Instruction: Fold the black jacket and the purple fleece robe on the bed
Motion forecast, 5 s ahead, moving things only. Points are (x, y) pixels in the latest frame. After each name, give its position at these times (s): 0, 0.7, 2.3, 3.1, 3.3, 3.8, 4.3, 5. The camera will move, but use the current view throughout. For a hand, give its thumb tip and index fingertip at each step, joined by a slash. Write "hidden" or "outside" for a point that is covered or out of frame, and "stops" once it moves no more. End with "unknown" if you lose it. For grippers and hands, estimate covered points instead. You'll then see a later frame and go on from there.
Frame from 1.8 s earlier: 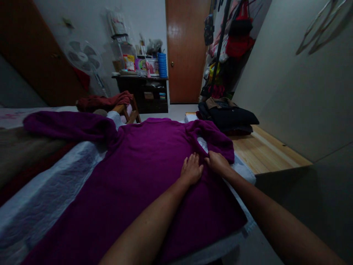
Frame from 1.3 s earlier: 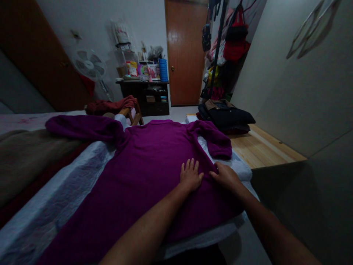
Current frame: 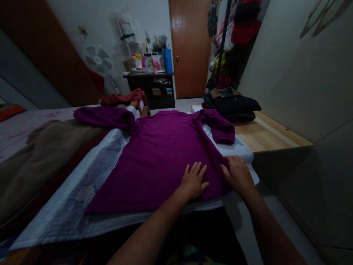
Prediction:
purple fleece robe: (164, 156) (170, 154) hidden (173, 154) (172, 154) stops
left hand: (208, 182)/(206, 166) (163, 173)/(156, 163) unknown
right hand: (221, 166)/(220, 162) (192, 172)/(191, 163) (166, 172)/(166, 162) (166, 172)/(166, 162) unknown

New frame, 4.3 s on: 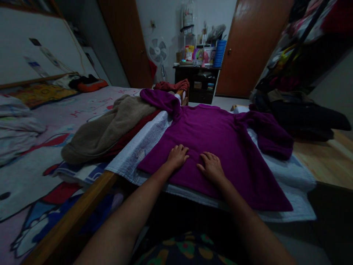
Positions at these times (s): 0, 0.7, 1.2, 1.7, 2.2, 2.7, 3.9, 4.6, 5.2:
left hand: (189, 157)/(188, 151) (190, 154)/(189, 154) (188, 162)/(189, 153) (199, 161)/(199, 150) (195, 163)/(192, 149) (202, 155)/(201, 147) (206, 130)/(203, 126) (204, 130)/(203, 126) (208, 133)/(206, 127)
right hand: (198, 164)/(200, 156) (203, 160)/(204, 157) (216, 161)/(220, 153) (219, 161)/(224, 153) (200, 147)/(201, 139) (209, 138)/(213, 133) (212, 138)/(213, 133) (221, 137)/(224, 133) (220, 137)/(226, 134)

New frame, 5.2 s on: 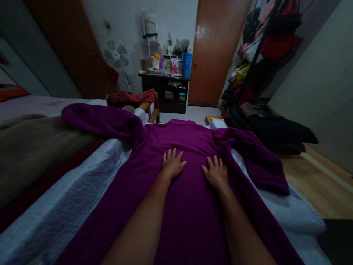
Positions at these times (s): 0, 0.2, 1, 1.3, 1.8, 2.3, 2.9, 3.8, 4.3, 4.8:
left hand: (186, 161)/(182, 152) (186, 161)/(181, 152) (172, 156)/(162, 149) (159, 153)/(151, 148) (157, 153)/(149, 148) (157, 152)/(146, 148) (173, 154)/(168, 145) (183, 158)/(178, 149) stops
right hand: (202, 166)/(208, 158) (201, 165)/(207, 157) (186, 156)/(185, 150) (192, 155)/(194, 148) (187, 156)/(188, 149) (186, 157)/(187, 150) (194, 154)/(200, 147) (201, 152)/(203, 146) (202, 148)/(206, 146) (201, 147)/(202, 143)

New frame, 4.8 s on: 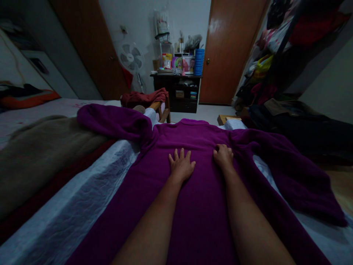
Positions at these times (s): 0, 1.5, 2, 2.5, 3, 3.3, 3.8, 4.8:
left hand: (195, 162)/(189, 152) (194, 162)/(190, 152) (195, 162)/(193, 152) (190, 148)/(186, 143) (189, 147)/(185, 140) (189, 147)/(185, 140) (192, 147)/(191, 140) (200, 151)/(194, 142)
right hand: (215, 150)/(216, 146) (200, 152)/(200, 145) (198, 151)/(202, 144) unknown

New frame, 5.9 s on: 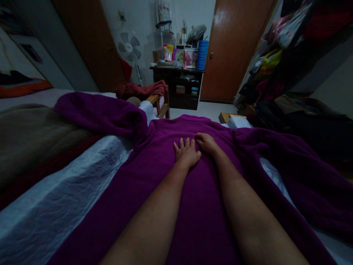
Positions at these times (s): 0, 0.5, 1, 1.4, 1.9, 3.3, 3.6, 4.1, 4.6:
right hand: (198, 140)/(194, 136) (205, 138)/(209, 133) (216, 134)/(216, 130) (210, 137)/(212, 133) (209, 131)/(214, 128) (218, 131)/(217, 129) (214, 129)/(212, 127) (204, 132)/(208, 126) (208, 130)/(215, 128)

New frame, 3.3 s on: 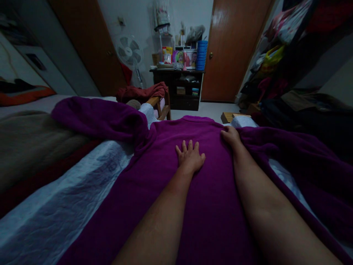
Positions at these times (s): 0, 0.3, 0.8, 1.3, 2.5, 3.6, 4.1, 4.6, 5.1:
right hand: (222, 131)/(221, 129) (217, 130)/(215, 127) (207, 133)/(211, 127) (211, 131)/(219, 128) (214, 131)/(222, 130) (215, 133)/(219, 131) (211, 132)/(215, 130) (213, 131)/(219, 128) (203, 133)/(207, 127)

